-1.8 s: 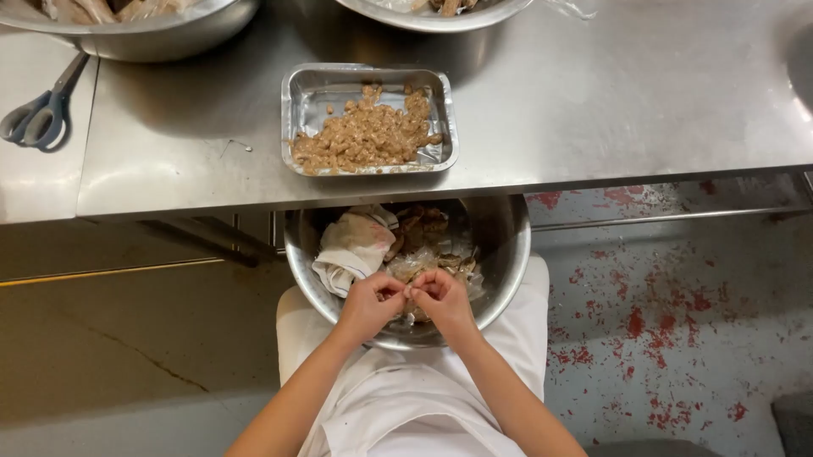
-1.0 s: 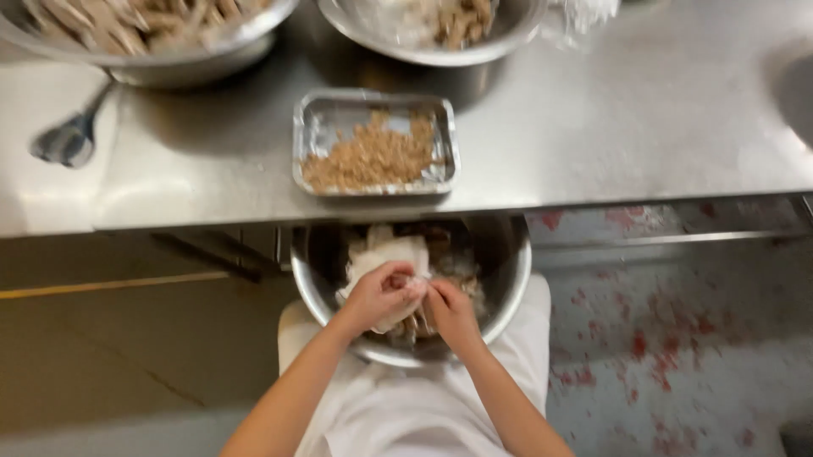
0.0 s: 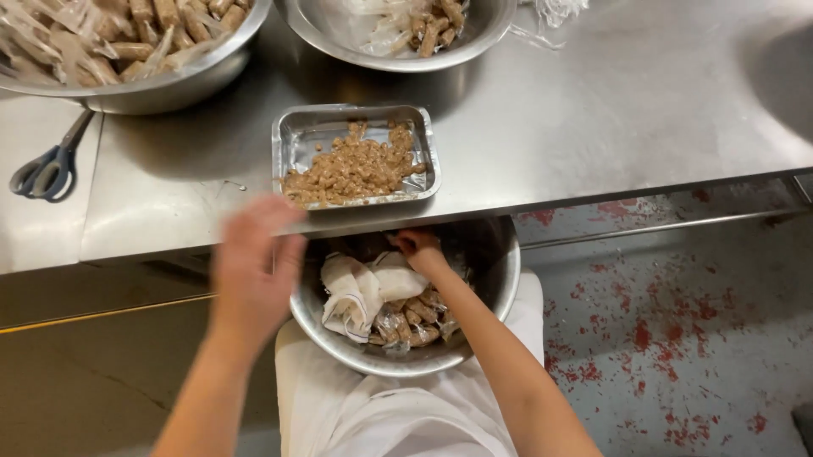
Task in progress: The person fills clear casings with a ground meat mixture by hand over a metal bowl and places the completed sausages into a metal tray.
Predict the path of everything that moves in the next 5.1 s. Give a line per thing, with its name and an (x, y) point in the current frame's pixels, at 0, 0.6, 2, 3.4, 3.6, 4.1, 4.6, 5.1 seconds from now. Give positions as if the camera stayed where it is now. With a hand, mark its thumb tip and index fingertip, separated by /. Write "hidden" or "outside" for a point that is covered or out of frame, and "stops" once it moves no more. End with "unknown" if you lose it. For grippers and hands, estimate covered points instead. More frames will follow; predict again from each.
sausage in clear casing: hidden (408, 318) (460, 276) (405, 329) (413, 327) (419, 326) (423, 355) (423, 356)
left hand: (301, 237)/(304, 215) (386, 240)/(396, 260) (345, 236)/(341, 202) (404, 324)/(404, 316) (408, 319)/(408, 315) (414, 348)/(408, 327) (420, 366)/(414, 359) (426, 367)/(416, 357)
right hand: (398, 241)/(397, 237) (411, 291)/(408, 298) (465, 279)/(463, 286) (409, 322)/(409, 315) (421, 316)/(410, 311) (433, 317)/(424, 314) (432, 366)/(427, 366) (430, 358)/(427, 350)

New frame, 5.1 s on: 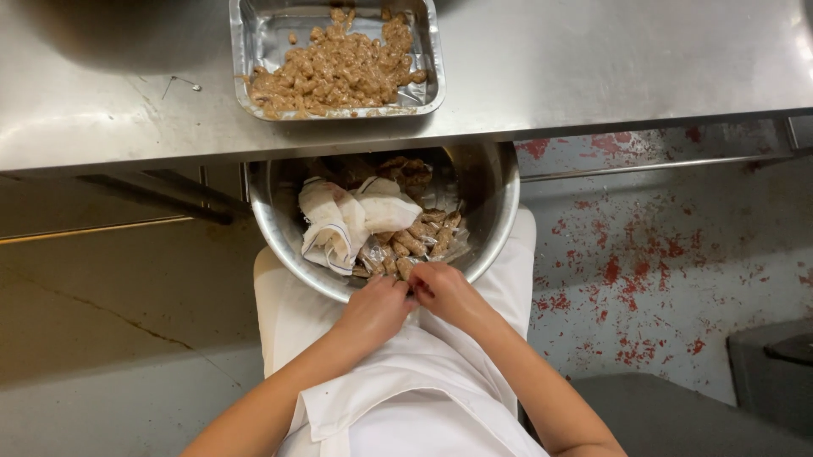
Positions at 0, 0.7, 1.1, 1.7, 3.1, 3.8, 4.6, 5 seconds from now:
white cloth: (349, 220) (349, 220) (386, 233) (308, 230) stops
sausage in clear casing: (410, 292) (411, 267) (407, 248) (373, 202) hidden hidden hidden hidden
sausage in clear casing: hidden hidden hidden hidden (408, 249) (506, 233) (398, 264) (407, 253)
left hand: (414, 303)/(403, 292) (403, 224)/(403, 230) (404, 252)/(403, 228) (374, 233)/(370, 197) (370, 209)/(379, 194) (364, 152)/(377, 140) (371, 225)/(382, 239) (400, 262)/(402, 246)
right hand: (417, 294)/(415, 286) (418, 256)/(412, 264) (407, 249)/(400, 254) (391, 181)/(384, 177) (411, 246)/(402, 265) (515, 244)/(498, 262) (400, 231)/(397, 237) (408, 248)/(405, 240)

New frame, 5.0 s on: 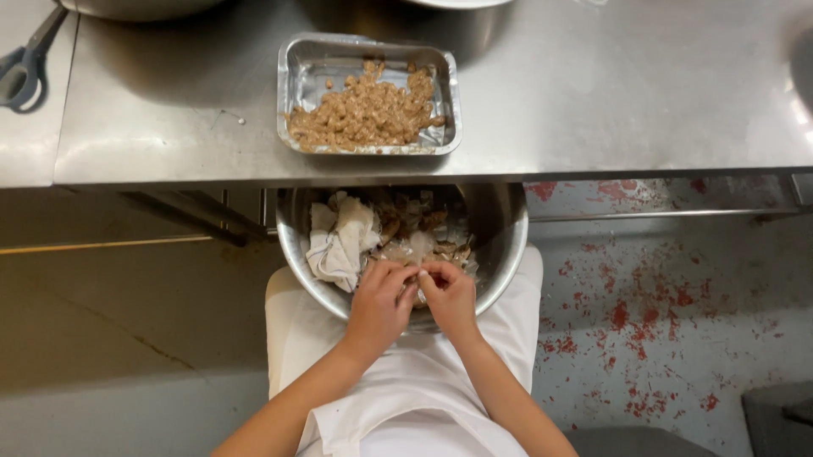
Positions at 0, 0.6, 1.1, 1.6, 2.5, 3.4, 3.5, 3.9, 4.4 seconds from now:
white cloth: (340, 239) (340, 239) (340, 239) (392, 258) (352, 259) stops
sausage in clear casing: (420, 279) (407, 296) (426, 316) (402, 280) hidden hidden hidden hidden hidden
sausage in clear casing: hidden hidden hidden hidden hidden (414, 298) (419, 296) (430, 284) (582, 291)
left hand: (414, 286)/(417, 271) (407, 294)/(409, 293) (416, 264)/(419, 252) (403, 271)/(407, 273) (387, 212)/(394, 195) (387, 212)/(394, 230) (371, 201)/(380, 202) (418, 276)/(432, 257) (455, 169)/(449, 155)
right hand: (421, 275)/(419, 267) (410, 294)/(408, 294) (430, 294)/(424, 299) (404, 282)/(399, 287) (434, 245)/(431, 246) (418, 283)/(408, 285) (418, 278)/(409, 284) (426, 274)/(414, 277) (594, 306)/(573, 316)

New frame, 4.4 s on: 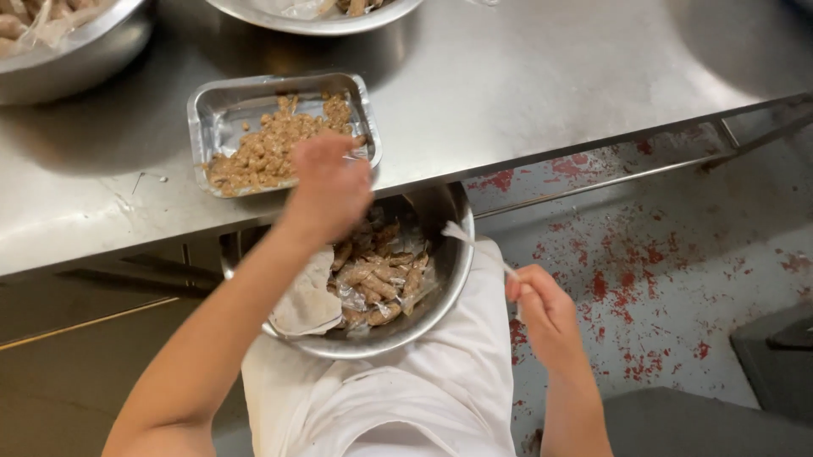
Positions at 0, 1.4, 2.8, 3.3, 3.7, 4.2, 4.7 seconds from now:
white cloth: (309, 300) (309, 300) (309, 300) (309, 300) (309, 300) (309, 300) (299, 274)
safety pin: (150, 178) (151, 182) hidden (126, 197) stops
sausage in clear casing: (512, 275) (343, 298) (366, 289) (370, 285) (367, 299) (364, 312) (366, 321)
left hand: (372, 182)/(364, 171) (151, 209)/(150, 186) (147, 178)/(148, 155) (364, 290)/(362, 284) (359, 300)/(358, 305) (358, 310)/(358, 308) (308, 293)/(305, 286)
right hand: (526, 287)/(508, 301) (362, 278)/(358, 281) (383, 272)/(379, 282) (374, 281)/(371, 283) (374, 295)/(377, 291) (369, 309)/(360, 304) (367, 293)/(358, 302)

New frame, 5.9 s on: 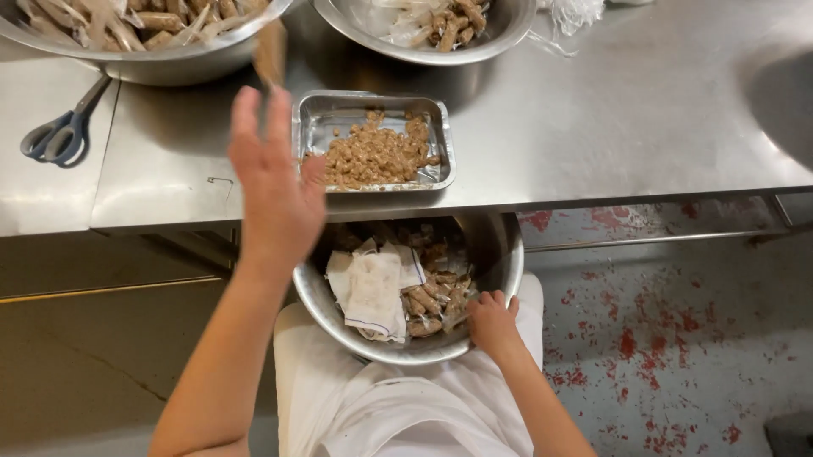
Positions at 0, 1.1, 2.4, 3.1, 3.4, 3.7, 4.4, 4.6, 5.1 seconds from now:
safety pin: (220, 182) (220, 182) (220, 182) (220, 182) (220, 182) (218, 180) (291, 199) (293, 208) hidden
sausage in clear casing: hidden (434, 334) (440, 293) (421, 282) (395, 324) (383, 328) (417, 299) (418, 294) (425, 295)
left hand: (321, 149)/(281, 89) (379, 238)/(384, 228) (438, 290)/(449, 286) (439, 315)/(440, 332) (391, 304)/(393, 318) (245, 195)/(234, 202) (294, 223)/(285, 206) (274, 221)/(284, 217) (419, 292)/(433, 289)
right hand: (475, 320)/(473, 315) (431, 318)/(425, 326) (441, 297)/(443, 305) (450, 272)/(443, 274) (385, 328)/(387, 323) (392, 320)/(391, 317) (430, 288)/(425, 287) (438, 281)/(434, 278) (429, 287)/(424, 283)

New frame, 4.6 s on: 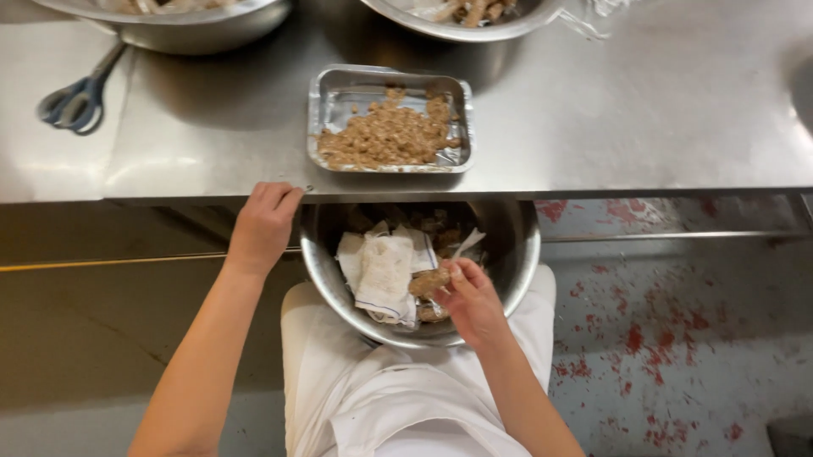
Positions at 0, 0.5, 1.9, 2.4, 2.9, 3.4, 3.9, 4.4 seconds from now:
white cloth: (384, 270) (384, 270) (384, 270) (384, 270) (384, 270) (410, 279) (402, 252) (402, 252)
safety pin: (306, 188) hidden (273, 146) stops
sausage in clear casing: (431, 281) (439, 282) (428, 315) (433, 308) (441, 313) (416, 292) (423, 266) hidden
left hand: (287, 200)/(298, 197) (433, 279)/(448, 276) (424, 310)/(427, 307) (427, 298)/(433, 298) (432, 286)/(435, 286) (408, 286)/(408, 272) (438, 290)/(430, 241) (444, 305)/(452, 258)
right hand: (452, 268)/(448, 265) (442, 274)/(437, 269) (428, 309)/(429, 305) (434, 300)/(436, 295) (434, 302)/(428, 301) (415, 292)/(412, 293) (442, 255)/(431, 242) (482, 279)/(476, 284)

